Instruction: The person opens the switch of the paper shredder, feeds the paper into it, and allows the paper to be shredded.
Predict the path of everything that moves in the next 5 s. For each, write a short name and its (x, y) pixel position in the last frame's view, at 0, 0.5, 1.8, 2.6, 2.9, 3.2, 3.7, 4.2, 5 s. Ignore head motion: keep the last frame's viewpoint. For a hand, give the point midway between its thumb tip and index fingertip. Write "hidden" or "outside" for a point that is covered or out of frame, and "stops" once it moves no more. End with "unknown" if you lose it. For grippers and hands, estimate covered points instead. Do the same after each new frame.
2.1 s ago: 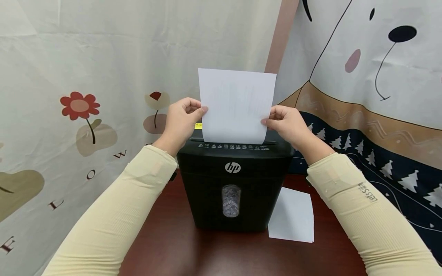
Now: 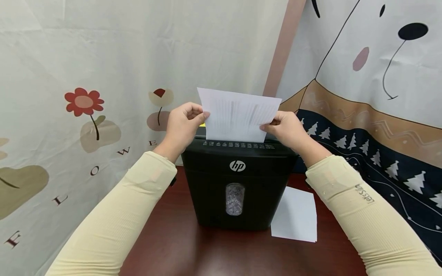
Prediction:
white paper sheet: (237, 118) (235, 117) (235, 131) (235, 138) hidden hidden hidden hidden hidden
left hand: (201, 114) (201, 119) (203, 125) (202, 129) (202, 134) (199, 139) (193, 149) (193, 153) (193, 153)
right hand: (255, 124) (252, 129) (256, 131) (257, 133) (264, 131) (278, 127) (305, 134) (317, 156) (315, 198)

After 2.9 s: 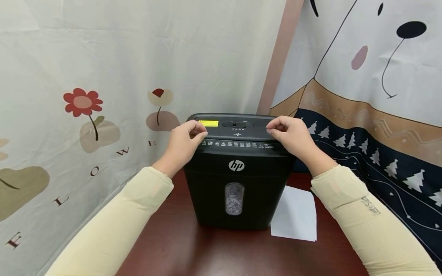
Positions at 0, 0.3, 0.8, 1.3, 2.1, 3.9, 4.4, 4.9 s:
left hand: (200, 134) (197, 139) (192, 149) (192, 153) stops
right hand: (263, 130) (276, 126) (304, 133) (316, 156) (314, 197) (304, 221) unknown

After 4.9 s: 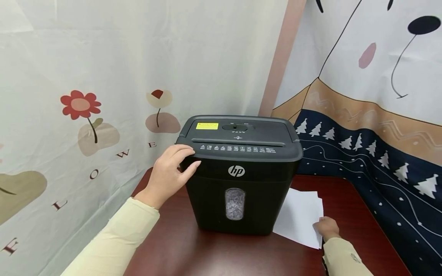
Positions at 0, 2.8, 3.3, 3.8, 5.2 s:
white paper sheet: (297, 217) hidden hidden (325, 114) (252, 102)
left hand: (190, 158) (194, 153) (199, 147) (208, 132) (208, 105)

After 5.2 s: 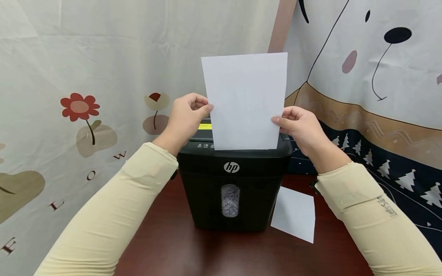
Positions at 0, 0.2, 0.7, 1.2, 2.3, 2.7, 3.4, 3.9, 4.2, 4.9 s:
white paper sheet: (245, 102) (242, 99) (240, 100) (236, 107) (230, 111) (230, 115) (228, 119) (229, 125) (229, 129) (229, 136)
left hand: (205, 106) (203, 104) (201, 104) (199, 110) (193, 117) (193, 119) (192, 121) (192, 123) (192, 125) (194, 135)
right hand: (269, 118) (266, 118) (259, 117) (253, 124) (249, 132) (248, 131) (247, 134) stops

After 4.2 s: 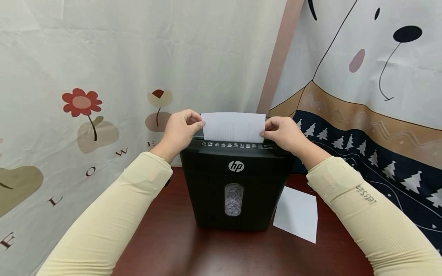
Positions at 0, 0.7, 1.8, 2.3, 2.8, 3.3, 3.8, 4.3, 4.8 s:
left hand: (197, 123) (198, 133) (196, 137) (193, 145) (188, 153) stops
right hand: (256, 133) (255, 135) (267, 131) (282, 129) (297, 133) (303, 145) (310, 157) (321, 177) (322, 193)

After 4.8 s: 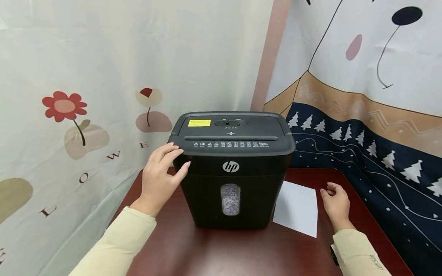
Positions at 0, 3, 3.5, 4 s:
white paper sheet: (296, 209) (299, 214) (310, 214) hidden
right hand: (321, 188) (315, 222) (323, 225) unknown

